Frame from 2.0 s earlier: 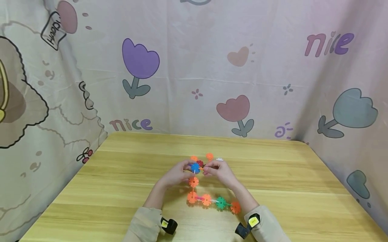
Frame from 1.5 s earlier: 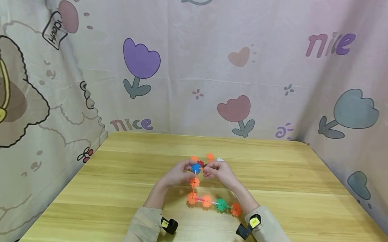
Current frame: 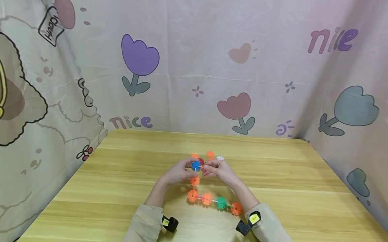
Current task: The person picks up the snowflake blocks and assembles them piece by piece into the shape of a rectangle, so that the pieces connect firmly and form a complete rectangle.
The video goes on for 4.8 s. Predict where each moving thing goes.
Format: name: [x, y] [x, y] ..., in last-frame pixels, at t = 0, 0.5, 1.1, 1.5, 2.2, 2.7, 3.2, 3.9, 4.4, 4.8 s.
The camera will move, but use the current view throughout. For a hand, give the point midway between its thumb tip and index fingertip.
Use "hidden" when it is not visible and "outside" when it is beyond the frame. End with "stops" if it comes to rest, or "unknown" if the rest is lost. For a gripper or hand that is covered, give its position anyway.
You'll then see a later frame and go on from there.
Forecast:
white snowflake block: [220, 158] [220, 158] [220, 158] [219, 159] [220, 165] [210, 171] [206, 169] stops
right hand: [199, 169] [206, 164] [218, 157] [217, 159] [218, 165] [206, 172] [201, 171] stops

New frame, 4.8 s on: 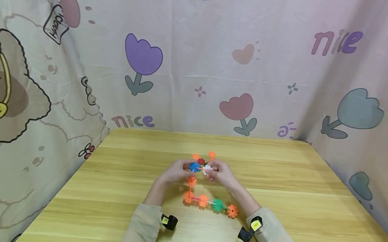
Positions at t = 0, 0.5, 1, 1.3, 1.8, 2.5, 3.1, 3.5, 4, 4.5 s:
orange snowflake block: [201, 168] [197, 170] [196, 170] [195, 171] [192, 170] stops
white snowflake block: [207, 169] [203, 170] [202, 171] [202, 171] [199, 170] stops
orange snowflake block: [213, 160] [213, 160] [213, 160] [213, 160] [213, 160] [213, 160] [214, 161] [217, 165] [213, 171] [207, 169]
right hand: [202, 172] [199, 172] [200, 174] [202, 174] [217, 163] [211, 160] [212, 163] [215, 165] [208, 172] [202, 169]

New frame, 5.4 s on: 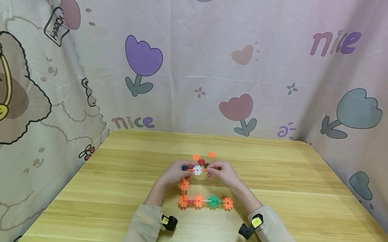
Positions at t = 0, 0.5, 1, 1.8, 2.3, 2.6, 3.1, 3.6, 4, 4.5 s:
brown snowflake block: [207, 165] [207, 165] [207, 165] [207, 165] [207, 165] [208, 166] [208, 166] [212, 166] [215, 170] [216, 175]
right hand: [202, 172] [202, 170] [201, 170] [202, 173] [212, 163] [206, 163] [203, 167] [207, 168] [211, 170] [212, 176]

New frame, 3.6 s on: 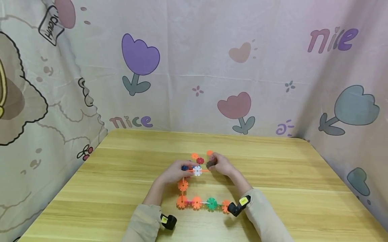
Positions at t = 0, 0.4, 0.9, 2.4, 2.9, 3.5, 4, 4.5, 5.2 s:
brown snowflake block: [210, 164] [214, 168] [214, 173] [211, 169] [211, 170] [209, 170] stops
right hand: [206, 167] [210, 169] [211, 175] [208, 170] [207, 171] [206, 171] [204, 172] [206, 171] [215, 158]

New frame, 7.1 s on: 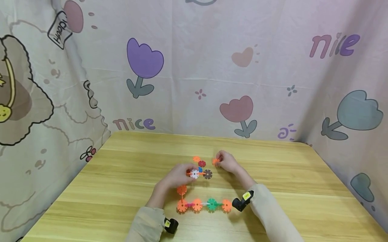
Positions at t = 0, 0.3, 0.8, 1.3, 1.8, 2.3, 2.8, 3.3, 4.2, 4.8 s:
multicolored snowflake block frame: [182, 206] [183, 207] [182, 206] [183, 204] [182, 205] [181, 209] [180, 209] [179, 208] [171, 207] [168, 206]
orange snowflake block: [201, 174] [202, 175] [201, 174] [200, 171] [199, 170] [197, 173] [197, 173] [197, 172] [189, 171] [186, 171]
brown snowflake block: [208, 174] [209, 175] [207, 173] [206, 171] [205, 171] [203, 172] [203, 173] [203, 172] [195, 172] [192, 171]
orange snowflake block: [216, 161] [216, 165] [217, 167] [216, 169] [213, 171] [210, 172] [210, 172] [209, 172] [203, 171] [200, 169]
left hand: [194, 177] [195, 179] [195, 177] [195, 174] [197, 173] [199, 176] [201, 175] [201, 174] [194, 174] [190, 173]
right hand: [213, 163] [214, 165] [214, 167] [212, 169] [211, 170] [207, 174] [207, 173] [206, 173] [207, 170] [203, 161]

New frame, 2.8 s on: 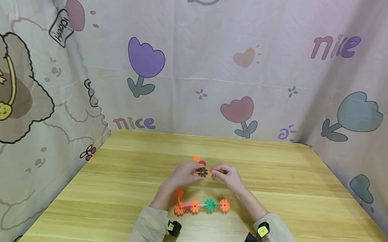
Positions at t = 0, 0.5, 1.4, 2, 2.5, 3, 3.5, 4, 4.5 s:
multicolored snowflake block frame: [180, 208] [179, 208] [171, 206] [168, 206] [168, 206] [168, 206] [174, 210] stops
orange snowflake block: [198, 173] [198, 172] [190, 171] stops
brown snowflake block: [204, 173] [204, 172] [196, 172] stops
orange snowflake block: [210, 172] [210, 172] [204, 171] [200, 169] stops
red snowflake block: [203, 163] [203, 163] [203, 163] [203, 163] [202, 163] [204, 164] [209, 167] stops
left hand: [201, 175] [202, 174] [194, 174] [190, 173] [190, 173] [190, 173] [192, 172] stops
right hand: [207, 173] [207, 173] [207, 170] [203, 161] [198, 164] [200, 167] [204, 169] stops

